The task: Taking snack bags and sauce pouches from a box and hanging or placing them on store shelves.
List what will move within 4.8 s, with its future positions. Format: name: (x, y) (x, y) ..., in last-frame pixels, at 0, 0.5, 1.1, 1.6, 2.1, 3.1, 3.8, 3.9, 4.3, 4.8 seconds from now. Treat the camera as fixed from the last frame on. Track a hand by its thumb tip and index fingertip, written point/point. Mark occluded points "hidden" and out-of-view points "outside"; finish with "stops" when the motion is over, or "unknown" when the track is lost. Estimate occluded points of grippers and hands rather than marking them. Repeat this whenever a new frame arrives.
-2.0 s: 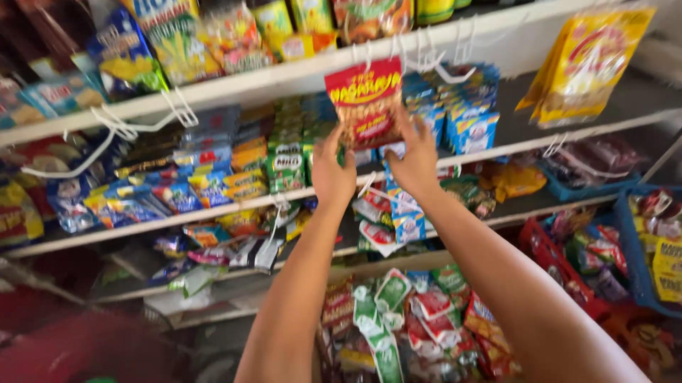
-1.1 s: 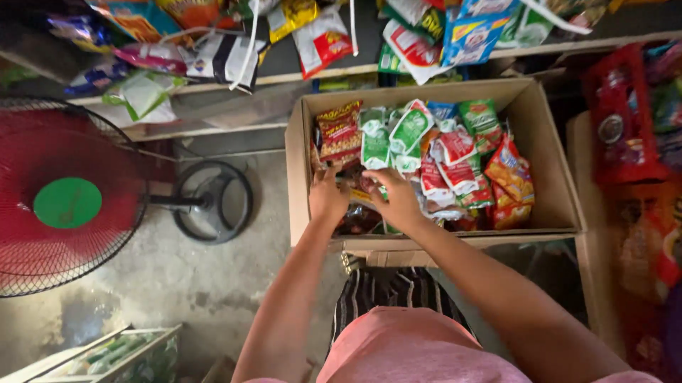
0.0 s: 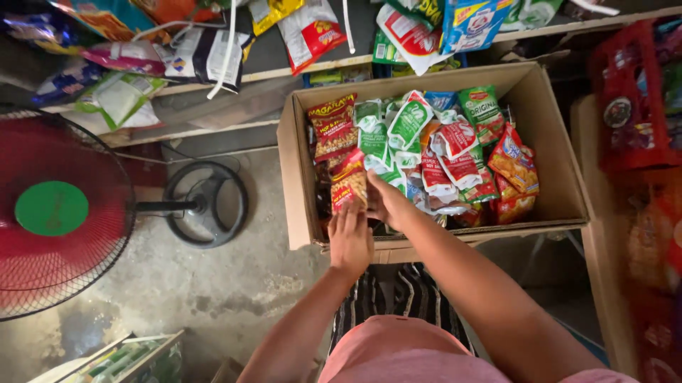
red Nagaraya cracker nut bag: (348, 183) (388, 184) (430, 166) hidden hidden hidden hidden hidden hidden hidden
left hand: (368, 230)/(362, 208) (394, 238)/(406, 229) (421, 140)/(417, 123) unknown
right hand: (371, 173)/(355, 184) (407, 183)/(400, 167) (466, 166)/(460, 138) unknown

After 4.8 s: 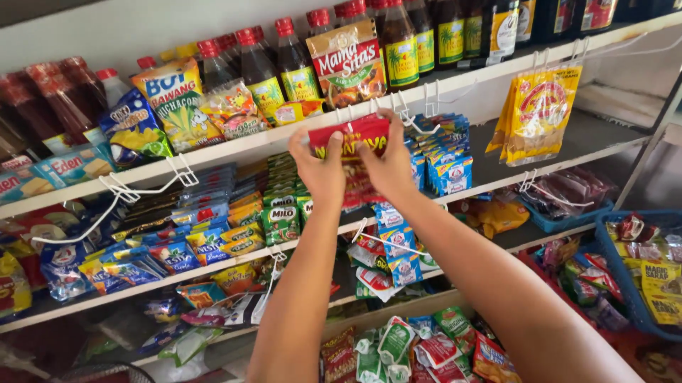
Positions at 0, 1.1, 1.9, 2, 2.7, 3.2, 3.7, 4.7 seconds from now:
red Nagaraya cracker nut bag: (354, 160) (352, 179) stops
red Nagaraya cracker nut bag: (339, 354) (339, 354) (339, 354) (339, 354) (341, 350) (347, 379) (368, 342) (375, 255)
left hand: (336, 133)/(305, 129) (338, 239)/(341, 228) outside/(335, 377) outside/(335, 375) (345, 375)/(338, 358) outside/(342, 381) outside (354, 235)/(349, 234)
right hand: (360, 144)/(383, 110) (368, 238)/(373, 213) outside/(351, 382) outside/(349, 382) (366, 376)/(371, 358) (383, 364)/outside (379, 326)/(375, 324) (371, 228)/(380, 219)

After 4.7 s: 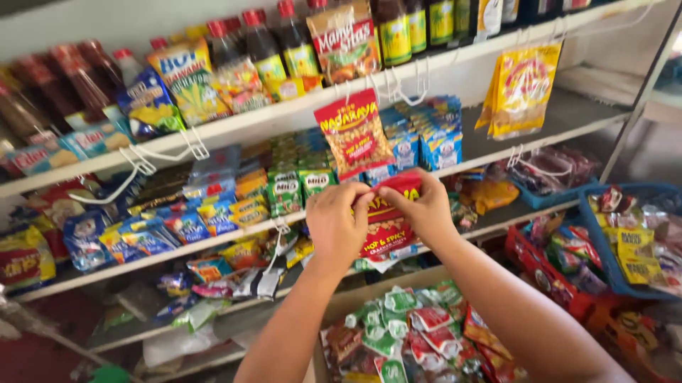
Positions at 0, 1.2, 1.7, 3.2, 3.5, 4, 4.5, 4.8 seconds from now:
red Nagaraya cracker nut bag: (388, 218) (357, 130) (359, 126) (352, 131) (349, 124) hidden hidden hidden
left hand: (370, 195)/(365, 194) (343, 86)/(341, 88) (337, 89)/(335, 87) (356, 142)/(350, 118) (355, 154)/(349, 131) (365, 269)/(364, 258) (356, 362)/(353, 350) (356, 364)/(343, 352)
right hand: (384, 192)/(392, 185) (361, 90)/(362, 88) (357, 90)/(359, 84) (366, 145)/(368, 122) (374, 153)/(373, 122) (372, 269)/(362, 253) (375, 355)/(362, 339) (369, 375)/(357, 358)

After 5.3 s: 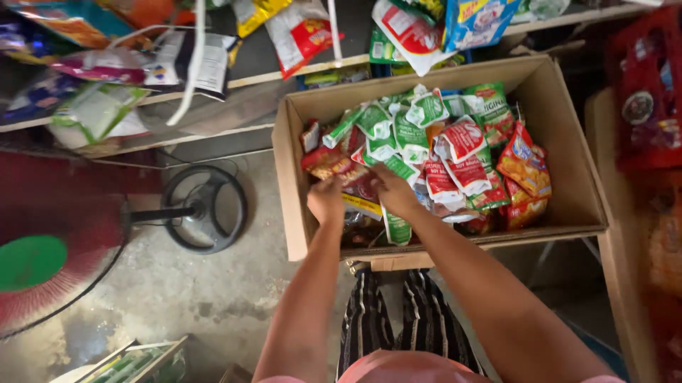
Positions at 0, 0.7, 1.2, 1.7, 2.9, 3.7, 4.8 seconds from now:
red Nagaraya cracker nut bag: (339, 169) (453, 189) (619, 229) hidden hidden hidden hidden
left hand: (338, 176)/(333, 177) (439, 258)/(429, 247) unknown
right hand: (373, 181)/(371, 165) (491, 129)/(467, 123) outside/(672, 114) unknown

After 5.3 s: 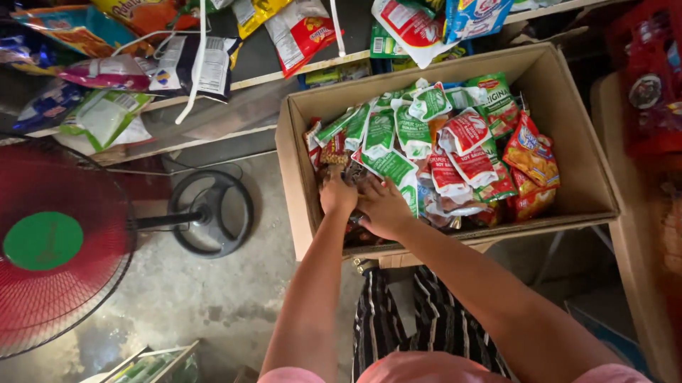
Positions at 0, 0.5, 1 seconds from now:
red Nagaraya cracker nut bag: (334, 149) (334, 150) (348, 167)
left hand: (351, 182)/(341, 165) (350, 155)/(353, 158) (353, 182)/(352, 173)
right hand: (361, 222)/(354, 198) (377, 210)/(358, 200) (384, 163)/(371, 167)

